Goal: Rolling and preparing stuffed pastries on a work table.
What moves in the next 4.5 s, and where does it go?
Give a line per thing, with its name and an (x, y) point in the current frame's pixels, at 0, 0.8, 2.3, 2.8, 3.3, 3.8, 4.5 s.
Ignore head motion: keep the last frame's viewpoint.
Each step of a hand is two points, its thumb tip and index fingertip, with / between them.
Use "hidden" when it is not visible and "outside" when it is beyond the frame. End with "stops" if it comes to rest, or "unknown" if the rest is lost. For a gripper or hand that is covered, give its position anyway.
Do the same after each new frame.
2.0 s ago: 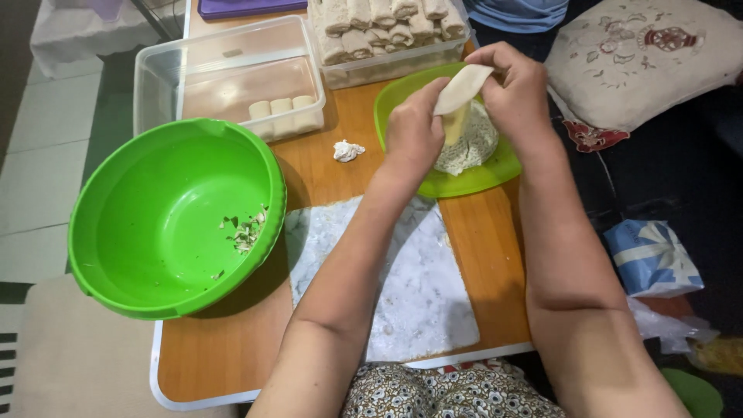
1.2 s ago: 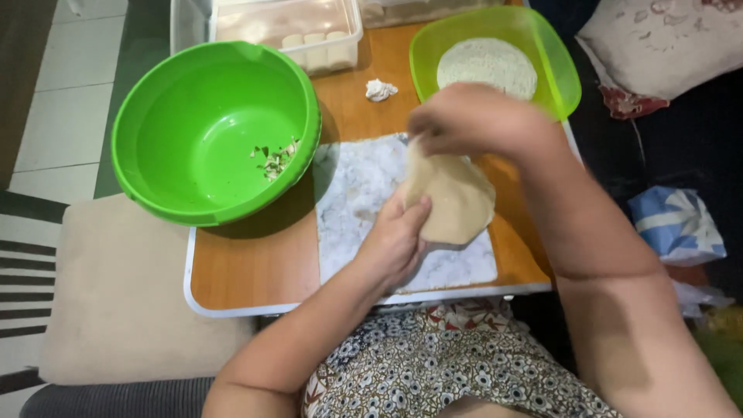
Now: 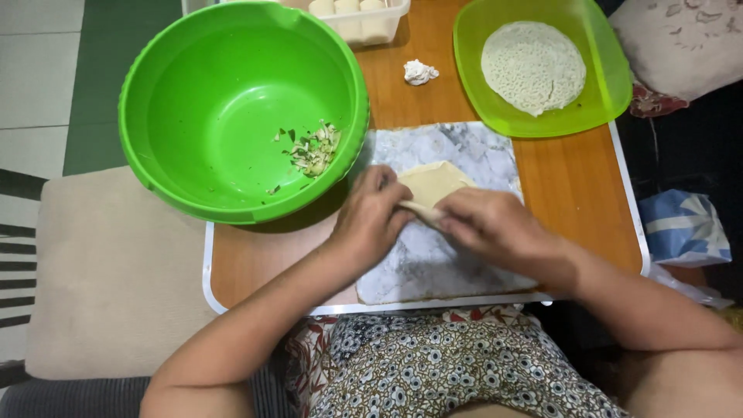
thin round pastry wrapper: (432, 192) (432, 179) (421, 218) (420, 219) (422, 217) stops
left hand: (412, 218)/(407, 195) (402, 197)/(411, 181) (394, 177)/(387, 167) (391, 171)/(387, 169) (390, 170)/(384, 169) (385, 155)/(383, 157) (384, 160)/(382, 156)
right hand: (443, 227)/(440, 217) (473, 193)/(458, 187) (409, 160)/(409, 153) (405, 165)/(407, 158) (406, 158)/(410, 154) (399, 160)/(400, 153) (404, 147)/(399, 142)

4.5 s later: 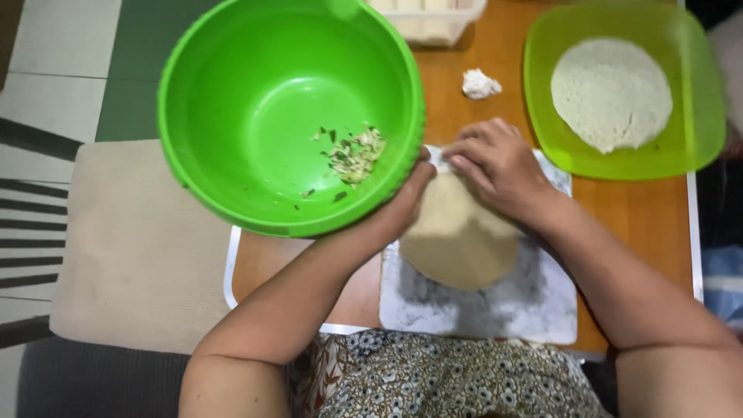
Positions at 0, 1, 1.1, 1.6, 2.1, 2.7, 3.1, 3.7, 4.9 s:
pinch of shredded vegetable filling: hidden hidden (348, 144) (344, 124) (413, 142) (451, 236) (461, 241) (456, 242) (452, 242)
left hand: (431, 174)/(428, 169) (443, 175)/(442, 152) (442, 175)/(441, 151) (436, 174)/(437, 156) (438, 173)/(441, 153) (453, 209)/(452, 197) (443, 249)/(442, 230) (440, 257)/(444, 232) (440, 265)/(459, 238)
right hand: (454, 164)/(450, 157) (345, 152)/(345, 122) (352, 162)/(346, 127) (354, 136)/(343, 126) (426, 147)/(413, 132) (463, 248)/(457, 236) (474, 242)/(470, 236) (474, 243)/(474, 241) (473, 258)/(479, 251)

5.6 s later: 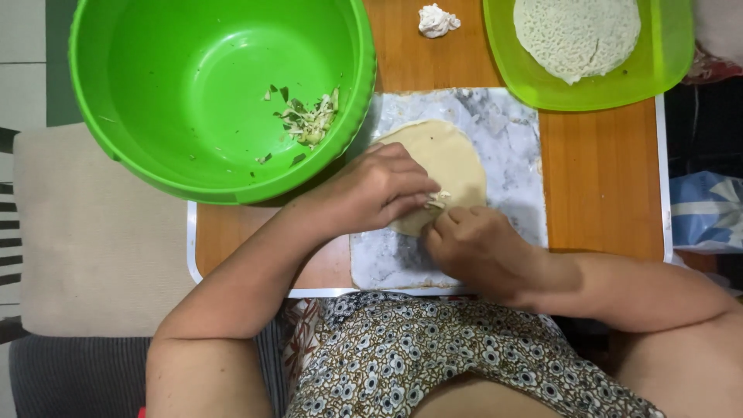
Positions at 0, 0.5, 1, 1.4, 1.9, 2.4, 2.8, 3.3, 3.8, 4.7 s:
thin round pastry wrapper: (438, 175) (433, 166) (430, 164) (427, 162) (420, 156) (427, 156) (426, 154) (426, 151) (412, 146) (415, 150)
left hand: (422, 210)/(431, 193) (414, 235)/(414, 213) (417, 195)/(418, 179) (421, 187)/(412, 180) (434, 223)/(448, 206) (444, 248)/(463, 200) (451, 256)/(464, 202) (457, 235)/(476, 173) (443, 200)/(462, 128) (447, 223)/(439, 214)
right hand: (446, 245)/(446, 240) (447, 215)/(454, 209) (447, 187)/(448, 186) (448, 187)/(449, 184) (452, 178)/(458, 171) (497, 215)/(482, 198) (493, 203)/(486, 192) (481, 199)/(483, 187) (458, 207)/(448, 191) (449, 189)/(446, 166)

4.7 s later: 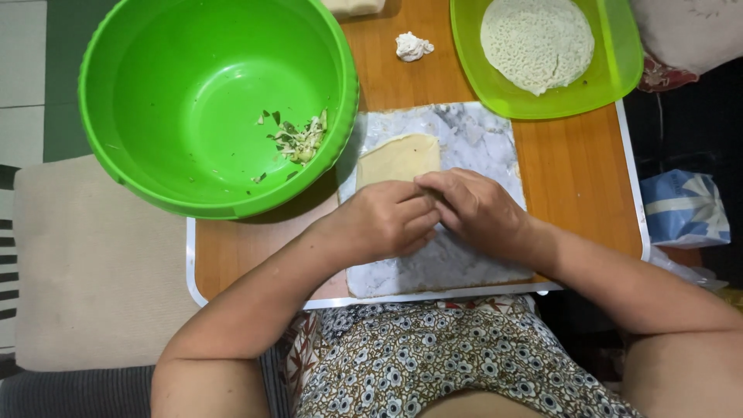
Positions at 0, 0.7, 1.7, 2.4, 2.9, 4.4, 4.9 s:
thin round pastry wrapper: (399, 170) (399, 181) (390, 181) (392, 198) (391, 198) (407, 198) (413, 185)
left hand: (430, 232)/(422, 223) (429, 249)/(411, 237) (437, 263)/(417, 233) (368, 227)/(351, 207) (371, 217)/(346, 202) (382, 216)/(366, 203) (407, 217)/(411, 201)
right hand: (431, 201)/(426, 180) (434, 163)/(427, 151) (419, 186)/(415, 177) (365, 187)/(360, 181) (364, 182)/(347, 174) (383, 184)/(386, 174) (412, 182)/(419, 171)

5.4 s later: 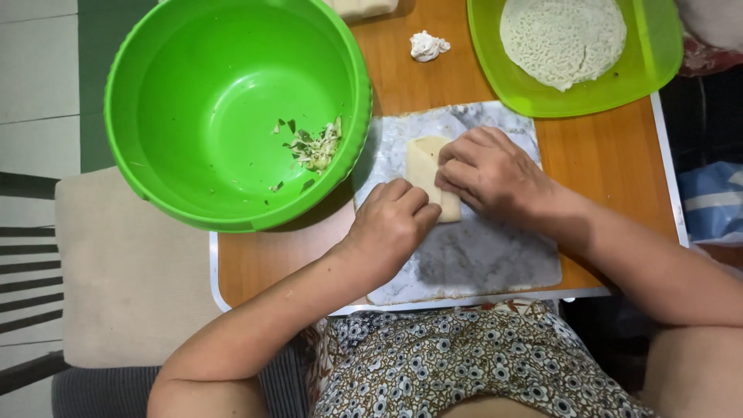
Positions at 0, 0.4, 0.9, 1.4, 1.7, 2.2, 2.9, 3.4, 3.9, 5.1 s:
left hand: (426, 226)/(430, 215) (443, 246)/(431, 222) (401, 184)/(408, 166) (404, 162)/(417, 151) (408, 155)/(413, 145) (402, 157)/(406, 145) (415, 179)/(412, 147) (412, 178)/(412, 146) (413, 178)/(412, 143) (412, 177)/(405, 151)
right hand: (441, 186)/(450, 179) (456, 165)/(447, 161) (422, 161)/(429, 153) (417, 172)/(427, 162) (416, 172)/(428, 160) (411, 168)/(417, 147) (415, 167)/(417, 147) (430, 144)/(435, 131) (420, 152)/(416, 136) (423, 137)/(425, 129)

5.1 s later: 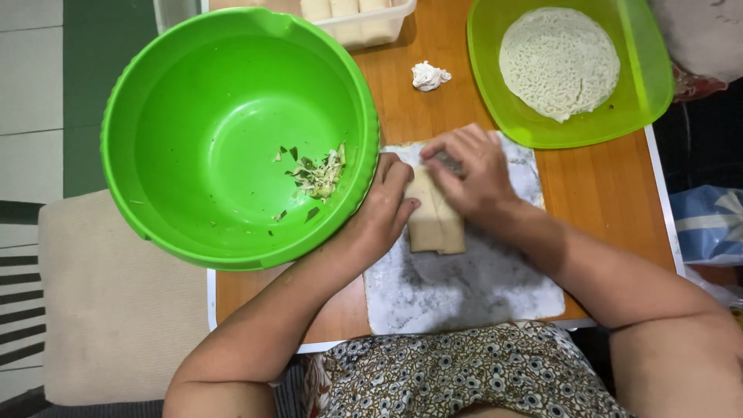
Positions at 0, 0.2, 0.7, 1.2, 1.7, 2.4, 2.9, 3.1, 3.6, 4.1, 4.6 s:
left hand: (416, 204)/(410, 179) (417, 206)/(411, 190) (422, 219)/(415, 211) (435, 267)/(424, 242) (428, 255)/(425, 243) (437, 271)/(433, 250) (440, 246)/(435, 240) (433, 227)/(440, 218) (419, 195)/(424, 188) (417, 204)/(421, 193) (431, 250)/(438, 216)
right hand: (428, 165)/(430, 157) (445, 157)/(443, 151) (452, 179)/(453, 174) (425, 197)/(431, 184) (423, 195)/(429, 184) (424, 200)/(424, 188) (454, 207)/(440, 203) (467, 194)/(452, 188) (468, 196)/(452, 191) (456, 216)/(446, 211) (455, 251)/(455, 220)

